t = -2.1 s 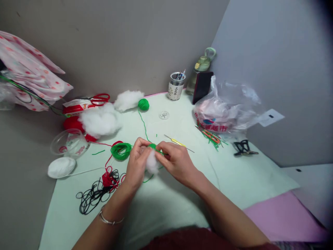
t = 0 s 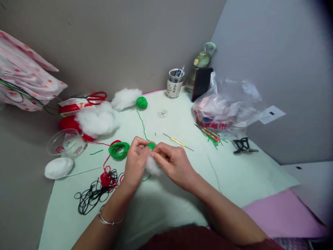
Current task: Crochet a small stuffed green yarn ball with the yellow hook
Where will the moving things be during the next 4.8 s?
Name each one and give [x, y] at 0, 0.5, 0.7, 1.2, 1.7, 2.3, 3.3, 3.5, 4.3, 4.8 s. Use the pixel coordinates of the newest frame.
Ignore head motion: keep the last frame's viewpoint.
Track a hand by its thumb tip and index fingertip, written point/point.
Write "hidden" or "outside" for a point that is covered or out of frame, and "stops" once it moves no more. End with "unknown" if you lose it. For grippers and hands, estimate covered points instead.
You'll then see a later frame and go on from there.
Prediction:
left hand: [153, 144]/[149, 145] [154, 145]/[153, 137] [157, 147]/[157, 136] [151, 143]/[147, 141] [154, 146]/[148, 142] [152, 144]/[145, 139] [155, 145]/[149, 141] [151, 145]/[145, 144] [153, 145]/[145, 142] [157, 148]/[151, 144]
right hand: [152, 153]/[158, 162] [158, 148]/[160, 154] [161, 146]/[161, 152] [152, 154]/[152, 161] [157, 149]/[159, 156] [155, 146]/[161, 152] [157, 152]/[160, 157] [154, 158]/[158, 163] [155, 150]/[156, 158] [160, 148]/[168, 156]

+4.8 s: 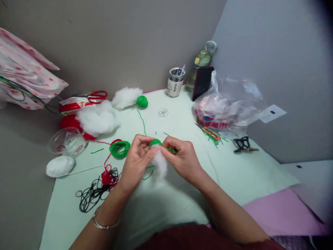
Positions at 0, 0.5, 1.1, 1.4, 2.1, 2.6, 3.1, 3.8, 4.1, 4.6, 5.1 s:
green crochet piece with white stuffing: [157, 150] [151, 150] [152, 150] [157, 148] [155, 147] [152, 148] [156, 148] [156, 144] [154, 147] [151, 147] [149, 148]
left hand: [158, 146]/[152, 142] [154, 144]/[149, 143] [154, 144]/[147, 144] [154, 144]/[152, 141] [150, 140]/[154, 138] [154, 145]/[149, 141] [155, 146]/[153, 139] [149, 139]/[154, 135] [156, 143]/[153, 136] [151, 143]/[151, 138] [151, 143]/[149, 139]
right hand: [161, 147]/[169, 155] [156, 151]/[161, 157] [155, 149]/[158, 157] [158, 147]/[165, 153] [160, 151]/[162, 155] [162, 154]/[158, 156] [158, 147]/[164, 154] [160, 145]/[165, 153] [158, 148]/[160, 154] [154, 148]/[159, 156] [156, 153]/[156, 158]

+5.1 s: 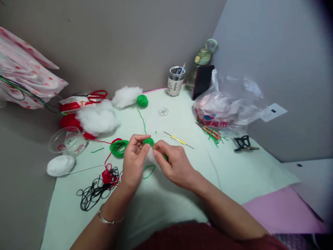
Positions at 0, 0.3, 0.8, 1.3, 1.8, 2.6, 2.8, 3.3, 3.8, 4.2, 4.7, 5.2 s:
green crochet piece with white stuffing: [149, 147] [152, 148] [153, 146] [137, 142] [137, 143] [142, 142] [144, 143] [147, 143] [146, 143] [140, 139] [153, 143] [154, 144]
yellow crochet hook: [178, 140] [178, 140] [178, 140] [178, 140] [174, 140] [170, 162] [170, 161] [169, 161] [164, 162] [166, 166] [167, 143] [166, 143]
left hand: [151, 142]/[149, 138] [150, 138]/[153, 137] [154, 141]/[155, 135] [139, 137]/[138, 131] [141, 139]/[144, 134] [148, 142]/[148, 134] [148, 142]/[149, 135] [151, 142]/[152, 139] [148, 140]/[153, 138] [142, 137]/[141, 130] [153, 143]/[151, 143] [155, 142]/[153, 136]
right hand: [156, 152]/[157, 157] [155, 149]/[160, 157] [155, 145]/[159, 154] [151, 146]/[147, 149] [177, 140]/[171, 141] [154, 149]/[148, 156] [154, 149]/[150, 156] [153, 147]/[153, 155] [152, 155]/[150, 161] [152, 154]/[148, 159] [157, 141]/[154, 135] [156, 140]/[155, 136]

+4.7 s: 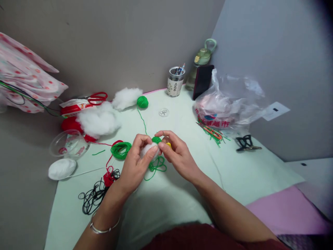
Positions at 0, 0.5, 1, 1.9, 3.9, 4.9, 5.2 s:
green crochet piece with white stuffing: [154, 144] [155, 146] [152, 147] [152, 146] [149, 149] [162, 149] [156, 150]
yellow crochet hook: [169, 145] [168, 145] [168, 143] [175, 160] hidden hidden [184, 139]
left hand: [155, 145]/[152, 145] [157, 143]/[154, 137] stops
right hand: [158, 143]/[155, 137] [158, 141]/[156, 137] [163, 137]/[159, 139] [158, 145]/[158, 154] [160, 146]/[164, 146] [165, 146]/[161, 141] [160, 147]/[162, 147]

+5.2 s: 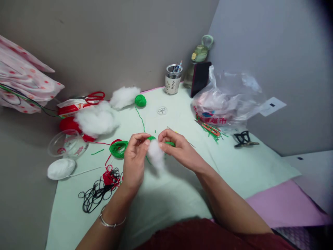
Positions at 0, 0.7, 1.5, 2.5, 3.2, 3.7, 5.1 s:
left hand: [149, 140]/[150, 137] [154, 142]/[151, 138] [152, 144]/[149, 143] [150, 143]/[149, 142] [150, 141]/[146, 141] [155, 144]/[151, 138] [152, 141]/[147, 141]
right hand: [157, 144]/[160, 145] [153, 150]/[159, 157] [153, 155]/[158, 161] [153, 146]/[165, 155] [154, 152]/[160, 156] [159, 143]/[163, 149] [154, 150]/[158, 155]

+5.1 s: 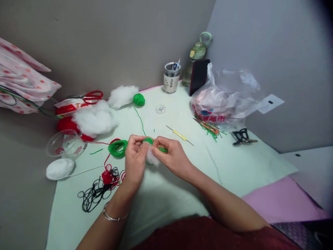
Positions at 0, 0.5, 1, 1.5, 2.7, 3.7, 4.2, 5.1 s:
left hand: [150, 140]/[146, 140] [155, 143]/[148, 139] [152, 140]/[147, 138] [152, 142]/[145, 141] [154, 140]/[147, 140] [153, 140]/[144, 139] [157, 142]/[150, 141] [155, 142]/[150, 140]
right hand: [152, 149]/[156, 154] [156, 142]/[159, 150] [154, 145]/[158, 151] [153, 152]/[154, 156] [152, 149]/[155, 153] [153, 147]/[154, 153] [157, 144]/[160, 152] [156, 143]/[162, 150]

